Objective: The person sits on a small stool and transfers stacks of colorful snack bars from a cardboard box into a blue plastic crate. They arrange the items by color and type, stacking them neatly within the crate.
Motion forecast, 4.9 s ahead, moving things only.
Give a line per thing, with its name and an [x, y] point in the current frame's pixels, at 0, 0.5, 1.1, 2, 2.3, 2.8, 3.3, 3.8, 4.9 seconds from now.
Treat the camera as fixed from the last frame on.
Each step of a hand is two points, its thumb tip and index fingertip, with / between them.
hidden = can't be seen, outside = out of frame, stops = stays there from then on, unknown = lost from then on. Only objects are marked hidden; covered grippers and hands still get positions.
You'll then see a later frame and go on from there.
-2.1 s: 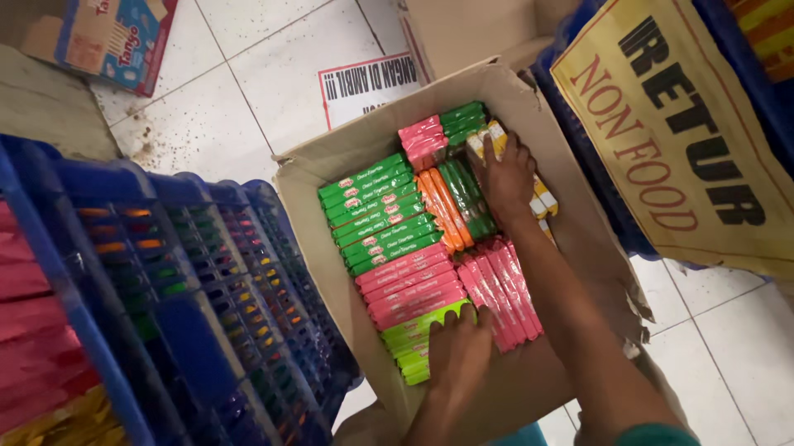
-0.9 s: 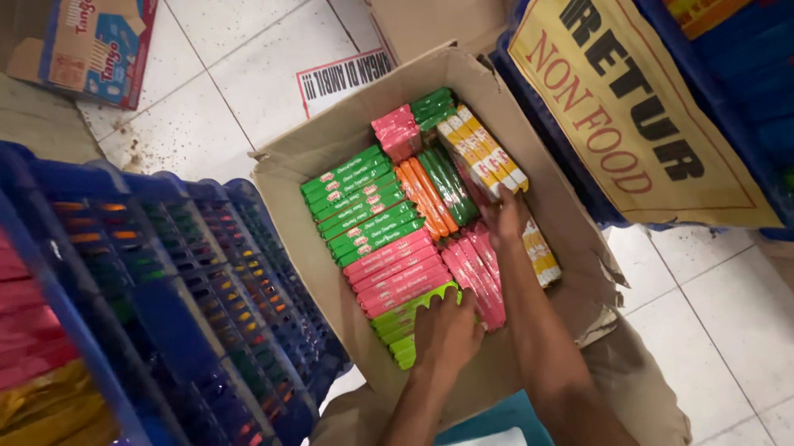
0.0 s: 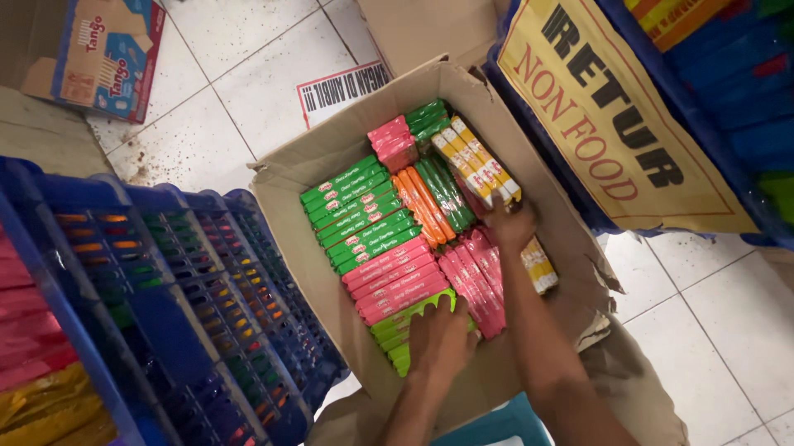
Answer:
yellow and white wafer pack stack: [50, 409] [50, 409] [50, 409] [50, 409] [50, 409] [50, 409] [12, 400] outside [448, 164]
left hand: [473, 332]/[460, 309] [480, 334]/[469, 312] [474, 342]/[463, 311] [474, 330]/[462, 308] [464, 369]/[469, 343] outside outside outside [456, 342]/[443, 317]
right hand: [494, 190]/[504, 203] [496, 195]/[511, 180] [457, 199]/[436, 152] [455, 232]/[468, 194] [451, 298]/[445, 265] outside outside outside [436, 198]/[468, 165]

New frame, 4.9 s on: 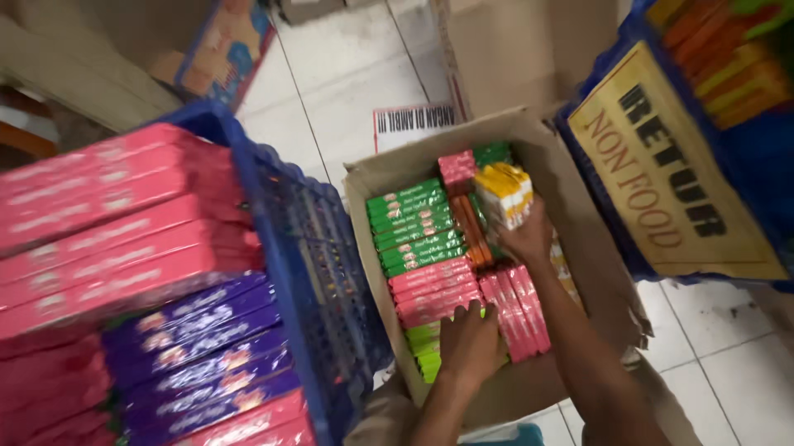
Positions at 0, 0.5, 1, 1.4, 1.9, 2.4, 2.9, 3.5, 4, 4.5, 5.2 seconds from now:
yellow and white wafer pack stack: [505, 196] [492, 196] [499, 200] [501, 200] [500, 214] stops
pink wafer pack stack: [118, 266] [118, 266] [118, 266] [118, 266] [118, 266] [118, 266] [118, 266] [158, 257] outside [589, 378] [481, 193]
left hand: [499, 337]/[489, 315] [512, 338]/[493, 309] [498, 350]/[491, 317] [496, 349]/[491, 320] [485, 334]/[489, 308] outside [112, 334]/[87, 283] [161, 272]/[147, 221] outside/[94, 422] outside/[544, 367] [501, 350]/[488, 318]
right hand: [495, 219]/[525, 198] [468, 211]/[496, 184] [477, 214]/[489, 189] [475, 226]/[481, 192] [481, 286]/[486, 249] outside outside/[344, 434] outside/[342, 444] outside/[360, 418] [543, 412]/[583, 350] [470, 223]/[501, 199]

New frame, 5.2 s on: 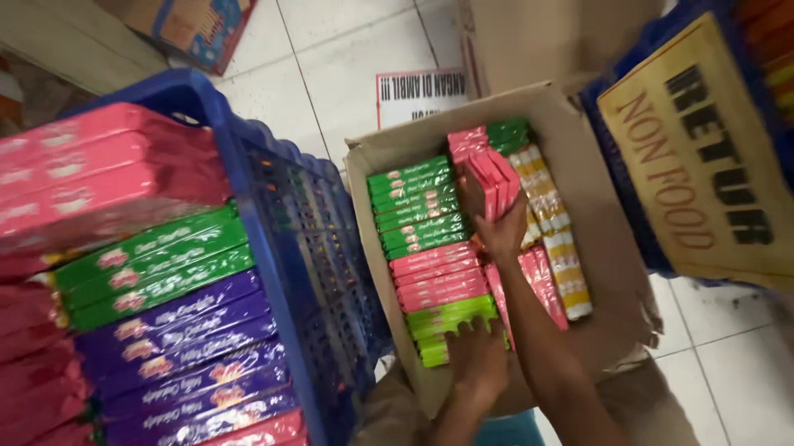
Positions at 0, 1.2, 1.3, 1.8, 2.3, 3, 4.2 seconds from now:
pink wafer pack stack: [491, 183] [483, 195] [480, 192] [477, 195] [478, 215] stops
left hand: [506, 357]/[493, 322] [511, 357]/[502, 332] [501, 358]/[498, 325] [495, 329]/[500, 319] [470, 372]/[469, 377] outside outside
right hand: [477, 216]/[513, 190] [464, 202]/[471, 176] [461, 200]/[468, 178] [452, 222]/[470, 197] [483, 323]/[464, 343] outside outside

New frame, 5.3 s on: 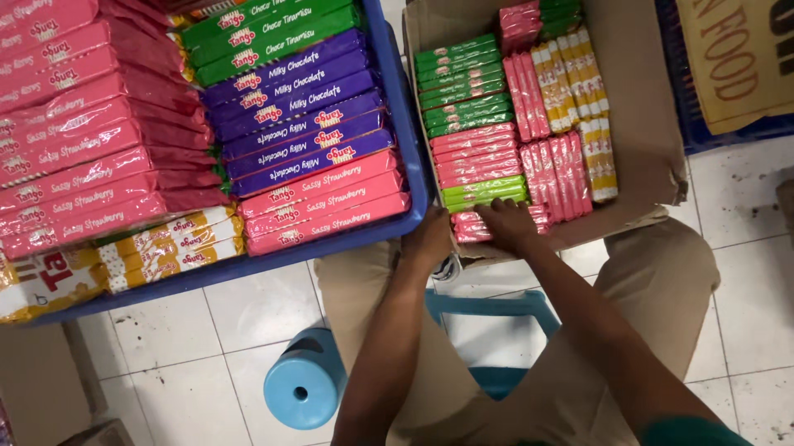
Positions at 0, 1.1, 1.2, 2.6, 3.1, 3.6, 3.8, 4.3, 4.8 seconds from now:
pink wafer pack stack: [93, 198] [93, 198] [93, 198] [105, 328] [525, 244] [501, 170] [492, 192] [489, 196] [484, 204]
left hand: [459, 234]/[457, 217] [432, 250]/[437, 239] [360, 263]/[365, 260] [150, 389]/outside [514, 272]/[486, 188] [450, 239]/[455, 221] [443, 229]/[443, 195] [433, 237]/[437, 219] [453, 222]/[450, 207]
right hand: [482, 245]/[477, 211] [468, 243]/[465, 223] [419, 287]/[410, 270] [367, 325]/[377, 273] [516, 295]/[565, 197] [515, 190]/[493, 152] [482, 206]/[473, 180] [456, 214]/[463, 179] [461, 235]/[457, 227]

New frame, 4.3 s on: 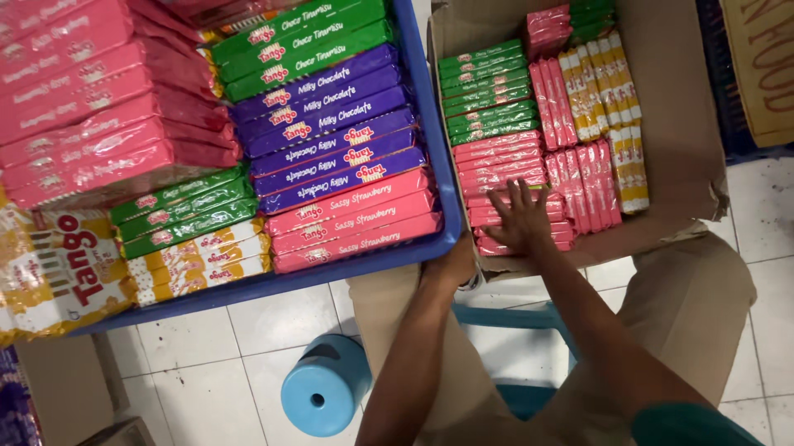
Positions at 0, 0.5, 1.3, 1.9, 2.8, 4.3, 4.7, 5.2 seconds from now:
pink wafer pack stack: [105, 155] [105, 155] [105, 155] [122, 158] [411, 337] [503, 174] [509, 177] [508, 181]
left hand: [460, 254]/[464, 235] [479, 236]/[475, 220] [173, 263]/[152, 230] [152, 188]/[110, 114] outside/[301, 332] [487, 239]/[473, 231] [488, 239]/[474, 229] [486, 225]/[486, 224]
right hand: [481, 227]/[488, 190] [487, 249]/[482, 241] [357, 359]/[363, 304] [363, 343]/[374, 297] [529, 281]/[501, 254] [460, 174]/[462, 159] [457, 189]/[457, 168] [497, 195]/[499, 180]

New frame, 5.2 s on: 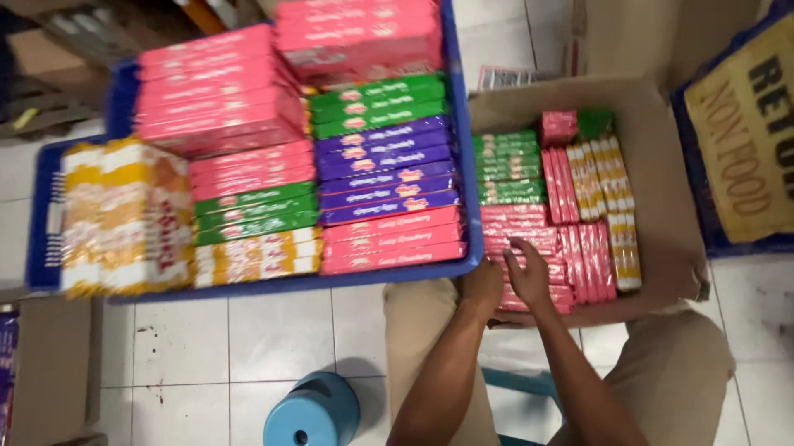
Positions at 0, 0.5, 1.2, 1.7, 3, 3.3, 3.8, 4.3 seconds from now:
yellow and white wafer pack stack: [139, 217] [139, 217] [150, 203] [159, 196] [603, 289] [568, 202] [501, 210] [507, 209]
left hand: [493, 277]/[493, 276] [284, 333]/[283, 324] [176, 226]/[150, 211] [186, 208]/[132, 191] [523, 290]/[519, 265] [487, 288]/[485, 268] [487, 268]/[482, 266] [489, 268]/[488, 269]
right hand: [506, 250]/[509, 238] [364, 373]/[366, 347] [369, 361]/[372, 343] [368, 359]/[371, 342] [588, 299]/[621, 275] [568, 233]/[594, 196] [502, 226]/[496, 199] [489, 231]/[492, 207]

